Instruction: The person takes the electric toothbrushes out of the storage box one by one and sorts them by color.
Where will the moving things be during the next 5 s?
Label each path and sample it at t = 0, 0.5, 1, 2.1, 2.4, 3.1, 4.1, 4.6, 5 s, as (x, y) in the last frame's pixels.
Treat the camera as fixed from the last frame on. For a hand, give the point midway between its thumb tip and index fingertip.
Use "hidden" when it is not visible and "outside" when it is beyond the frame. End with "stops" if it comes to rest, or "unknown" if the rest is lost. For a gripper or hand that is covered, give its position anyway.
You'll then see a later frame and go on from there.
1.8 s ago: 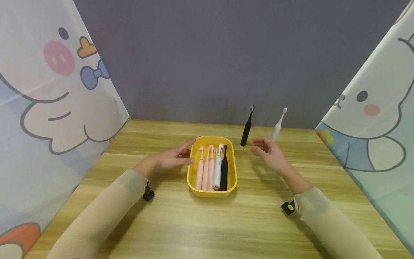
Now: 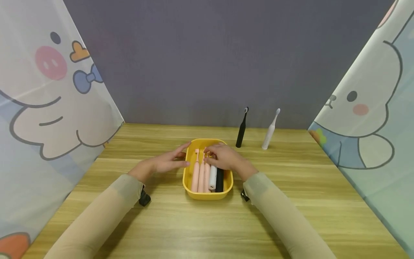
pink electric toothbrush: (207, 173) (207, 173) (207, 173) (205, 165) (206, 163) (206, 165) stops
right hand: (203, 158) (203, 159) (203, 159) (200, 150) (202, 147) (203, 153) (204, 166) (204, 173) (203, 176)

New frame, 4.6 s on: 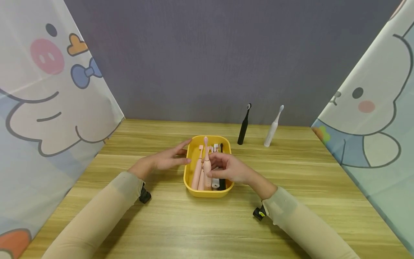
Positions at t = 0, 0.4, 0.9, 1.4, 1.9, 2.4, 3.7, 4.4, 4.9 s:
pink electric toothbrush: (207, 165) (206, 166) (207, 164) (219, 146) (240, 133) (255, 134) (283, 138) (293, 134) (299, 132)
right hand: (205, 171) (204, 174) (205, 170) (215, 150) (236, 136) (251, 137) (282, 139) (293, 136) (300, 133)

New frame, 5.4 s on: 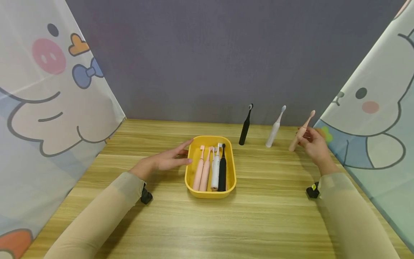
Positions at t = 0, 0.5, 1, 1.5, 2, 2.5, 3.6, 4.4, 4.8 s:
right hand: (304, 132) (304, 133) (306, 133) (308, 134) (307, 135) (308, 135) (302, 140) (234, 151) (225, 156)

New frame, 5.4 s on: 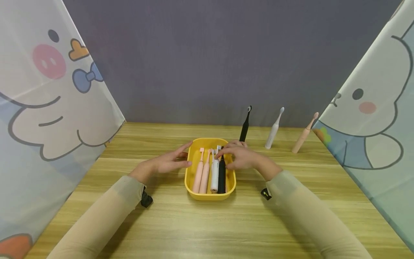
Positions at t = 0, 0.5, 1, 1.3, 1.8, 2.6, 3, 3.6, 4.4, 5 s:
black electric toothbrush: (222, 172) (216, 171) (206, 172) (204, 172) (202, 171) (202, 169) (203, 167) (202, 165) stops
white electric toothbrush: (215, 171) (208, 171) (199, 170) (196, 171) stops
right hand: (221, 164) (212, 165) (204, 164) (201, 163) (200, 161) (200, 157) (200, 154) (201, 151) (202, 149) (202, 152)

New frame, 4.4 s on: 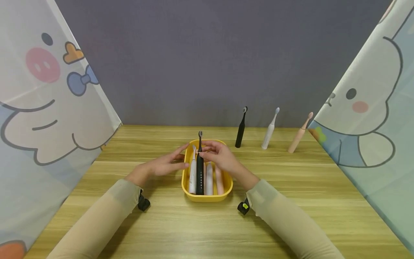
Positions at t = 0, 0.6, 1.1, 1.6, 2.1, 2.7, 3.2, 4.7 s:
black electric toothbrush: (200, 165) (201, 164) (200, 164) (199, 164) (199, 164) (199, 164) (201, 163) (223, 136)
right hand: (199, 150) (199, 153) (198, 157) (198, 159) (197, 160) (196, 161) (199, 164) (223, 139)

